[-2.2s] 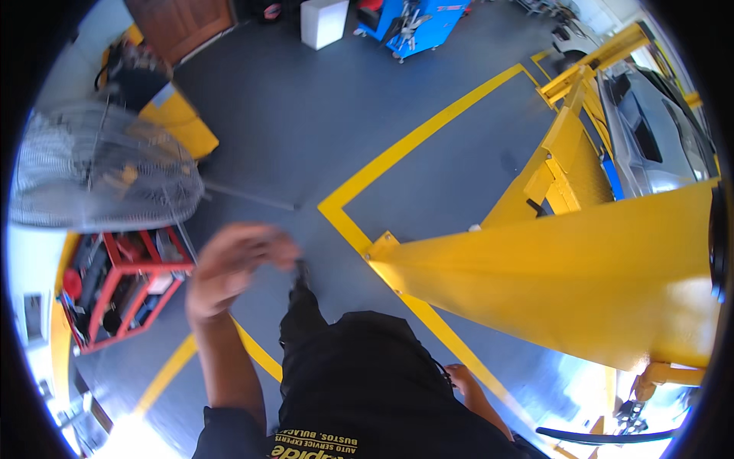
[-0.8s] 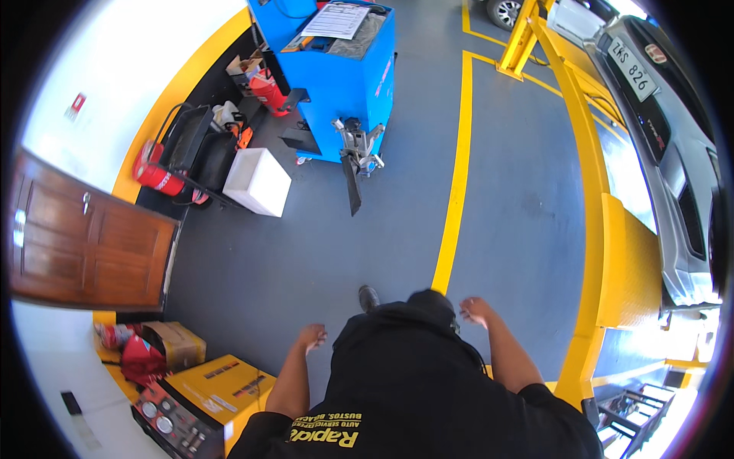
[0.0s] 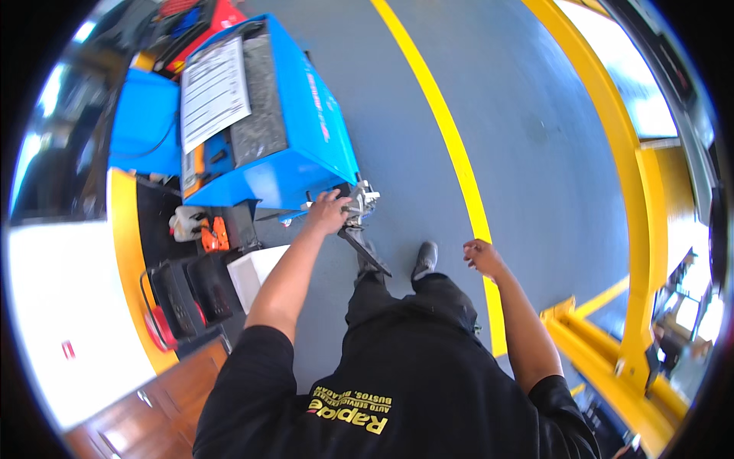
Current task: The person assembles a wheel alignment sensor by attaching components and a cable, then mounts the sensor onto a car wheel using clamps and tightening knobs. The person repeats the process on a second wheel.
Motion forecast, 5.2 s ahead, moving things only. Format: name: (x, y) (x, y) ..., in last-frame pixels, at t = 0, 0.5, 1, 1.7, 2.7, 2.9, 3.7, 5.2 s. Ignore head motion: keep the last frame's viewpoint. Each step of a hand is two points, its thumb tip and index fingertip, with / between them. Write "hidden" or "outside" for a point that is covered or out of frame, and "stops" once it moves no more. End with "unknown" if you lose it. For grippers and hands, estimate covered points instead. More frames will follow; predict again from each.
left hand: (344, 215)/(346, 202) (335, 211)/(324, 220) (346, 232)/(331, 233) (347, 218)/(340, 213) (332, 234)/(333, 229) (342, 220)/(341, 216) (334, 220)/(335, 216) (327, 213)/(326, 208)
right hand: (466, 250)/(465, 249) (423, 281)/(424, 281) (404, 274)/(406, 274) (409, 292)/(411, 292) (347, 222)/(362, 201) (347, 221)/(363, 199) (347, 211)/(359, 190) (346, 211)/(359, 193)

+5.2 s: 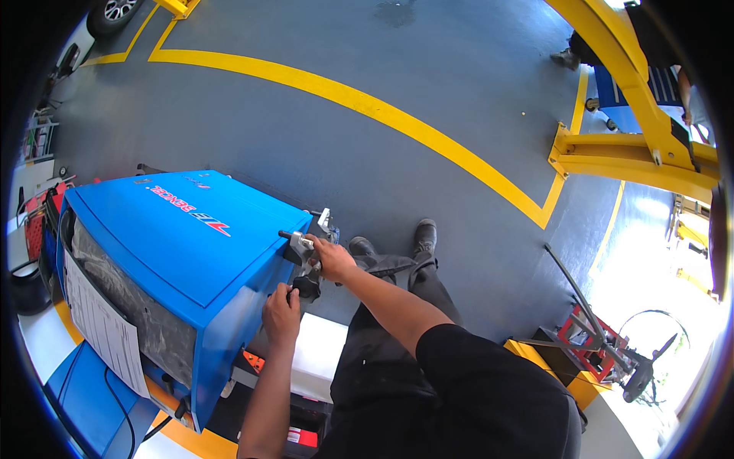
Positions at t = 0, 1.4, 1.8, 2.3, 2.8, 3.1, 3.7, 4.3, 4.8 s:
silver wheel alignment clamp with black knob: (309, 257) (307, 262) (306, 258) (310, 267) (345, 295) (432, 349) (553, 438) outside outside
left hand: (300, 294)/(295, 291) (319, 298)/(310, 299) (295, 288)/(288, 294) (318, 297)/(312, 304) (382, 354)/(374, 341) (402, 399)/(403, 380) outside outside unknown
right hand: (314, 263)/(307, 236) (307, 266)/(305, 235) (303, 265)/(307, 236) (309, 266)/(312, 239) (360, 286)/(360, 256) (456, 311)/(458, 267) (581, 427)/(591, 374) outside/(568, 426) outside/(598, 446)

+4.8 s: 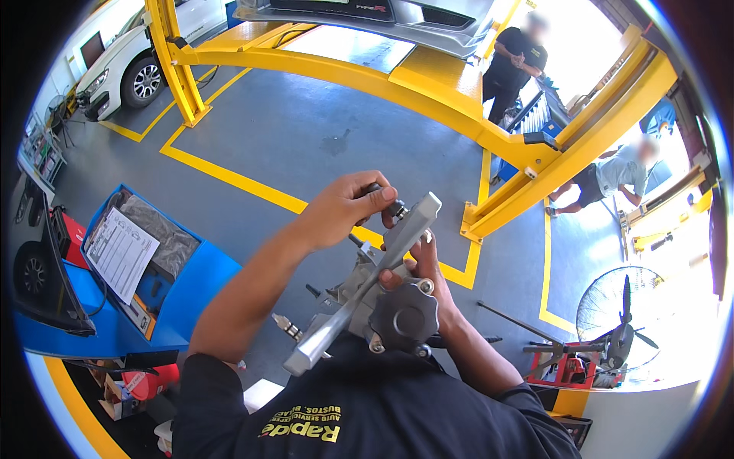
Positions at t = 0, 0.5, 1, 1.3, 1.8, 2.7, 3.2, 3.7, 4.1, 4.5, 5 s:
silver wheel alignment clamp with black knob: (369, 287) (374, 283) (369, 284) (364, 292) (361, 303) (342, 304) (352, 301) (349, 300) (352, 298) (351, 292) (358, 289)
small black pin caps: (376, 197) (291, 220) (354, 247) (359, 239) (290, 292) (307, 315) (302, 303) (307, 303) (303, 298) (303, 301) (190, 267)
left hand: (398, 197)/(394, 204) (295, 203)/(299, 198) (363, 228)/(364, 240) (360, 227)/(359, 235) (299, 270)/(303, 276) (311, 299)/(316, 297) (305, 288)/(310, 287) (309, 285)/(314, 287) (303, 281)/(307, 283) (307, 281)/(311, 286) (203, 270)/(194, 267)
right hand: (381, 274)/(410, 221) (394, 256)/(402, 217) (382, 254)/(396, 213) (375, 265)/(389, 224) (380, 270)/(398, 223) (359, 285)/(367, 252) (367, 287)/(382, 237) (366, 285)/(378, 249) (365, 285)/(378, 246) (368, 277)/(380, 239) (369, 260)/(391, 214)

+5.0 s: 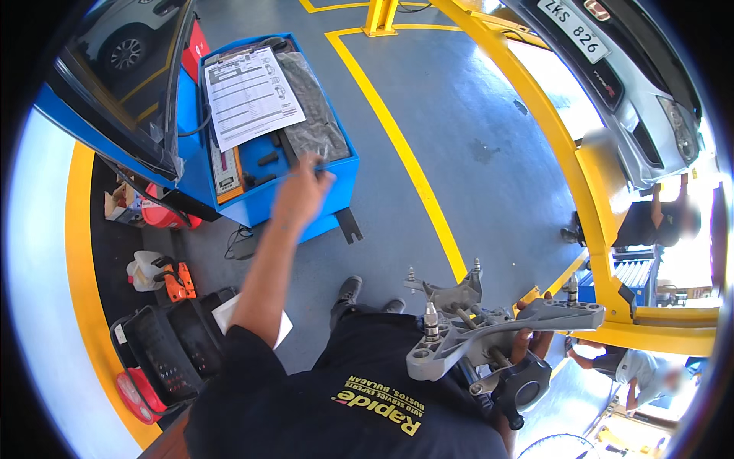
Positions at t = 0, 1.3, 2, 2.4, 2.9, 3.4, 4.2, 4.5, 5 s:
silver wheel alignment clamp with black knob: (482, 330) (565, 380) (587, 392) (607, 394) (613, 385) (624, 360) (627, 311) (637, 292) (655, 267)
left hand: (333, 181)/(322, 169) (486, 210)/(477, 191) (556, 283)/(551, 277) (623, 369)/(615, 375) (622, 364)/(618, 367) (627, 348)/(624, 349) (627, 304)/(624, 300) (638, 286)/(635, 280) (661, 262)/(659, 256)
right hand: (523, 327)/(545, 293) (582, 383)/(580, 365) (592, 400)/(591, 402) (604, 403)/(599, 410) (613, 391)/(607, 396) (626, 361)/(623, 360) (632, 312)/(630, 308) (642, 295)/(639, 287) (656, 273)/(653, 264)

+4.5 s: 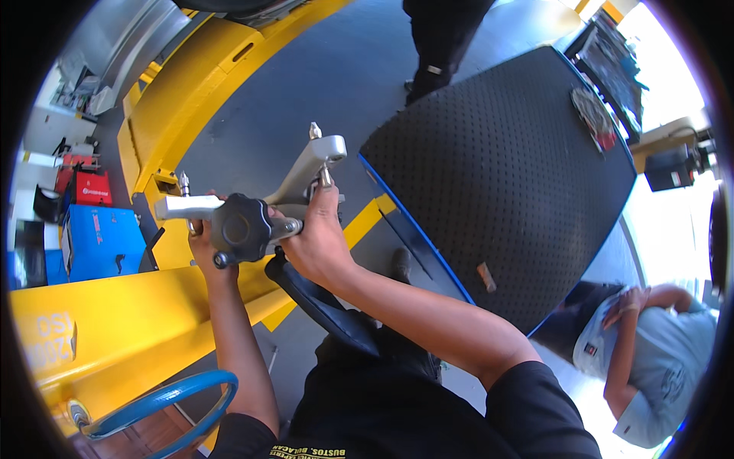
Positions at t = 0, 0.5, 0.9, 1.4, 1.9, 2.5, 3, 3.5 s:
silver wheel alignment clamp with black knob: (258, 212) (248, 87) outside outside outside outside outside outside
left hand: (206, 209)/(212, 196) (173, 88)/(174, 86) outside outside outside (295, 14)/(307, 19) (289, 13)/(298, 18) (284, 9)/(291, 13)
right hand: (273, 212)/(317, 178) (270, 87)/(321, 58) outside outside outside unknown

